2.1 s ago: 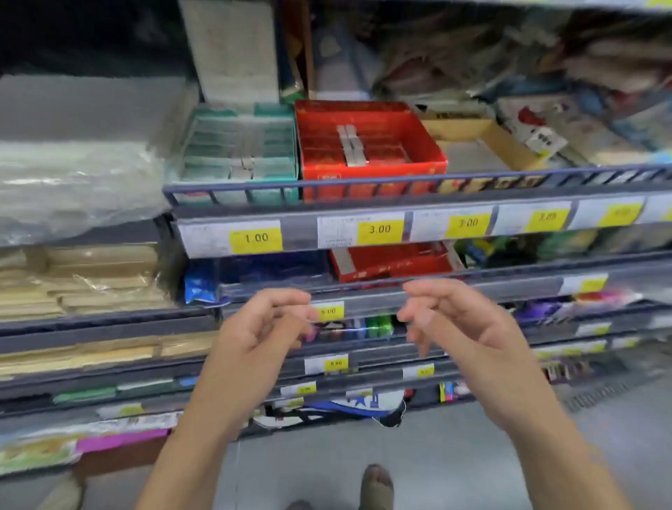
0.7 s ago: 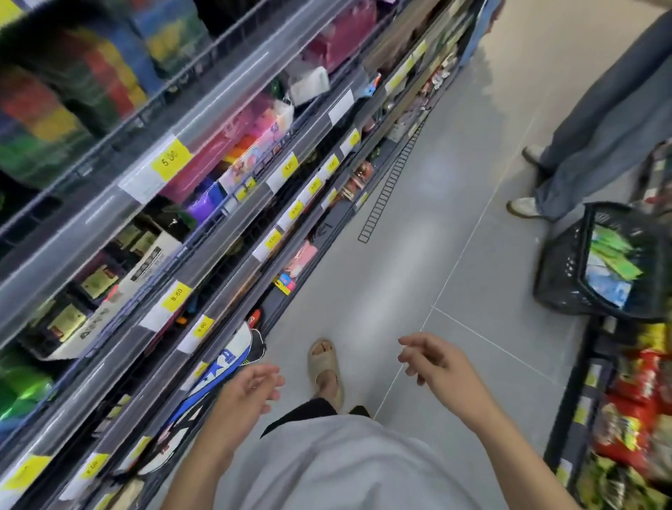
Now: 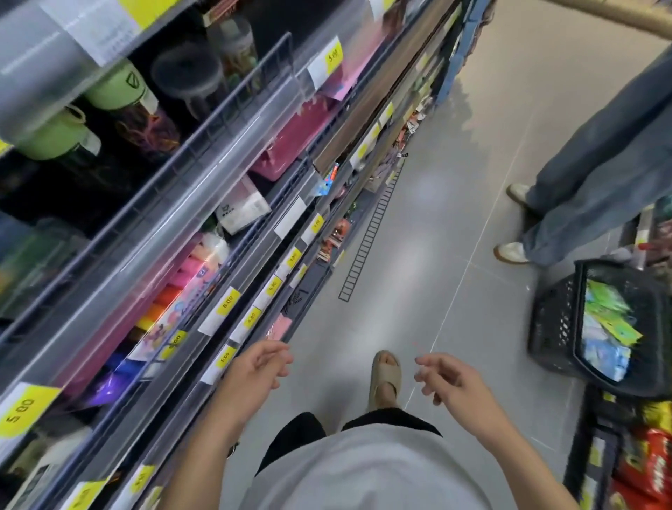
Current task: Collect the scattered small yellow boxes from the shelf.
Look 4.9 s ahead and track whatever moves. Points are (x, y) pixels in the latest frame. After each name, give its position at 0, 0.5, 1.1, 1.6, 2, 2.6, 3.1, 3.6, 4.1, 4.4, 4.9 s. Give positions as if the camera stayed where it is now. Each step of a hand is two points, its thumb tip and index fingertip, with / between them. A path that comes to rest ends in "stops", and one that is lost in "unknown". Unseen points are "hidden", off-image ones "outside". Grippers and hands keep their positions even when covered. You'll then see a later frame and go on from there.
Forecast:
left hand: (283, 355)/(290, 350) (236, 247)/(244, 235) outside outside outside outside outside outside outside outside outside
right hand: (424, 373)/(415, 365) (370, 214)/(362, 209) outside outside outside outside outside outside outside outside outside

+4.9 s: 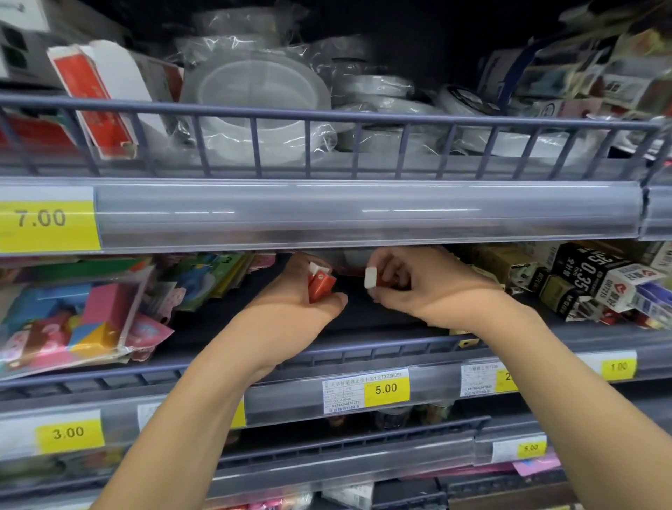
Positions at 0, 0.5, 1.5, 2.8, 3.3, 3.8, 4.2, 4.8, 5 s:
small red box: (315, 277) (317, 278) (311, 278) outside outside hidden hidden hidden outside
small red box: (378, 278) (327, 286) (327, 286) outside outside hidden hidden hidden outside
small red box: hidden hidden (373, 276) outside outside outside outside outside outside
left hand: (349, 289)/(330, 273) (356, 291)/(340, 272) (344, 291)/(333, 266) outside outside unknown
right hand: (369, 290)/(368, 280) (330, 285)/(340, 279) (372, 286)/(373, 276) outside outside outside outside outside outside

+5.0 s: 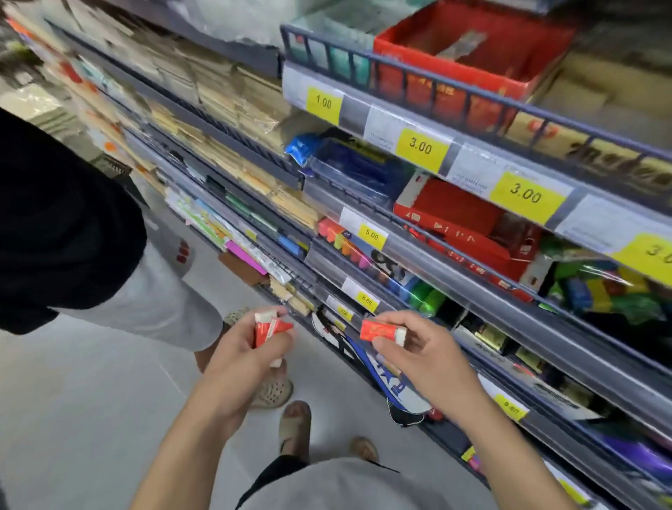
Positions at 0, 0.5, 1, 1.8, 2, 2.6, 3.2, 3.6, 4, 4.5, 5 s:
small red box: (264, 326) (330, 101) outside outside outside outside outside outside outside outside outside
small red box: hidden hidden hidden hidden hidden hidden hidden (343, 32) (353, 0) outside outside
small red box: (279, 330) (348, 117) outside outside outside outside outside (448, 16) (446, 14) (431, 4) (431, 4)
small red box: (383, 332) (433, 194) (564, 8) (468, 69) (470, 75) hidden hidden (465, 74) stops
left hand: (297, 333)/(291, 312) (362, 125)/(380, 96) outside outside outside outside outside outside outside outside outside
right hand: (374, 341)/(372, 322) (412, 201)/(416, 174) (555, 4)/outside (446, 55)/(454, 60) (446, 63)/(457, 66) outside outside (430, 7)/outside (440, 21)/(448, 4) outside (417, 3)/outside

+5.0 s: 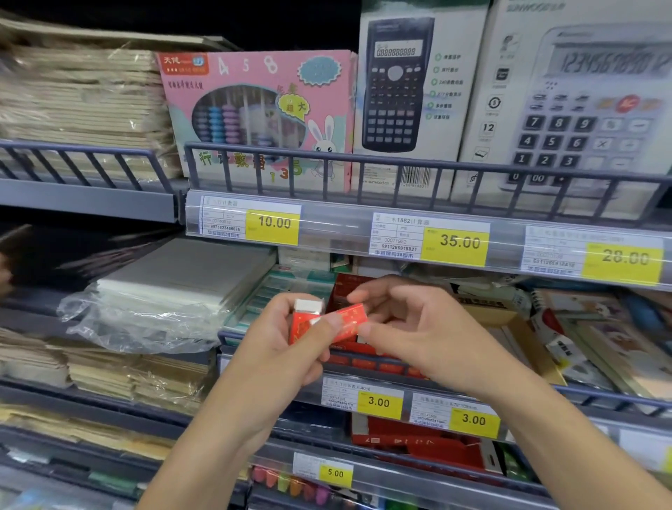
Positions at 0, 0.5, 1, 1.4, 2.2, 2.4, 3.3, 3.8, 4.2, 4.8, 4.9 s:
small red box: (304, 319) (304, 319) (305, 319) (328, 318) (366, 296) (347, 303) (344, 318) hidden hidden hidden hidden
small red box: (345, 321) (406, 288) (394, 308) hidden hidden hidden (383, 326) hidden hidden hidden hidden
left hand: (336, 317)/(331, 313) (314, 314)/(321, 315) (313, 313)/(311, 303) (336, 318)/(343, 309) (355, 359)/(348, 336) (351, 358)/(346, 337) (306, 448)/(316, 434) outside outside outside outside
right hand: (361, 329)/(350, 306) (409, 291)/(406, 280) (391, 299)/(386, 291) (368, 318)/(358, 299) (369, 295)/(375, 285) (351, 301)/(356, 292) (404, 466)/(396, 445) outside outside unknown

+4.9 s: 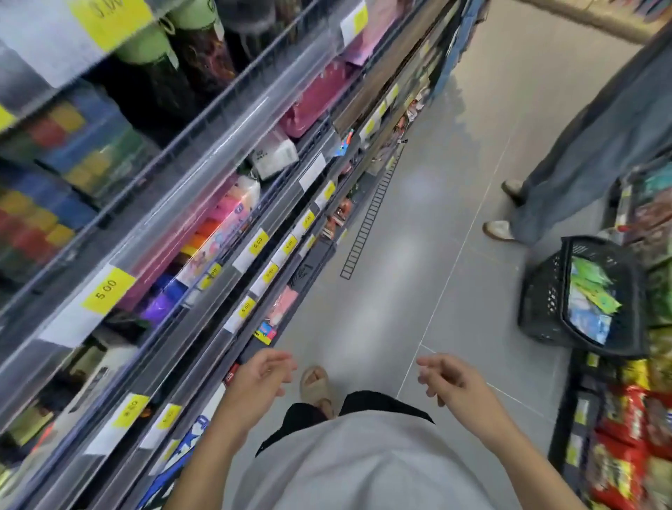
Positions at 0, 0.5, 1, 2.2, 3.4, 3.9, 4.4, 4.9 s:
left hand: (290, 364)/(291, 359) (310, 213)/(306, 215) outside outside outside outside outside outside
right hand: (424, 372)/(417, 366) (408, 228)/(401, 225) outside outside outside outside outside outside

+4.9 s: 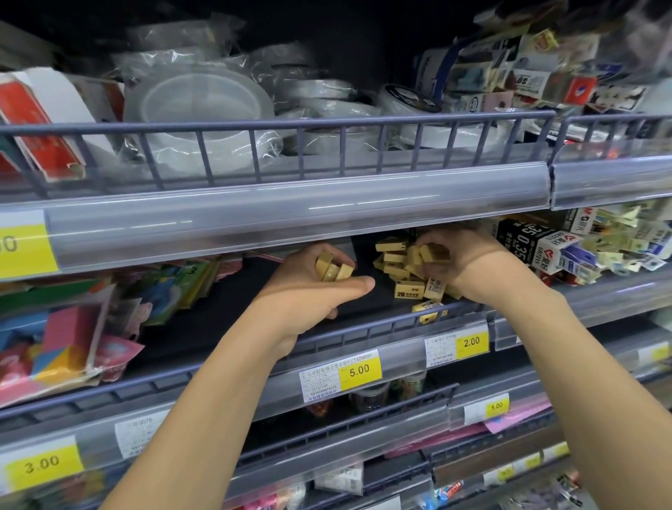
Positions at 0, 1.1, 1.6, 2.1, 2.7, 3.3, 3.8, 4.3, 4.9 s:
bunch of small yellow boxes: (333, 269) (328, 268) (329, 275) (329, 274) (323, 270) (319, 267) (323, 269) (317, 267) (255, 485)
small yellow box: hidden hidden hidden hidden hidden hidden (416, 264) (406, 251) (368, 468)
left hand: (376, 278)/(358, 263) (367, 294)/(350, 247) (354, 297)/(352, 257) (351, 301)/(353, 268) (364, 290)/(346, 257) (354, 294)/(352, 269) (348, 297)/(344, 262) (346, 292)/(339, 258) (300, 506)/(292, 448)
right hand: (417, 266)/(414, 246) (352, 267)/(340, 247) (374, 267)/(353, 247) (424, 281)/(415, 262) (389, 261)/(387, 245) (356, 269)/(339, 258) (413, 276)/(404, 255) (406, 262)/(402, 246) (370, 488)/(365, 460)

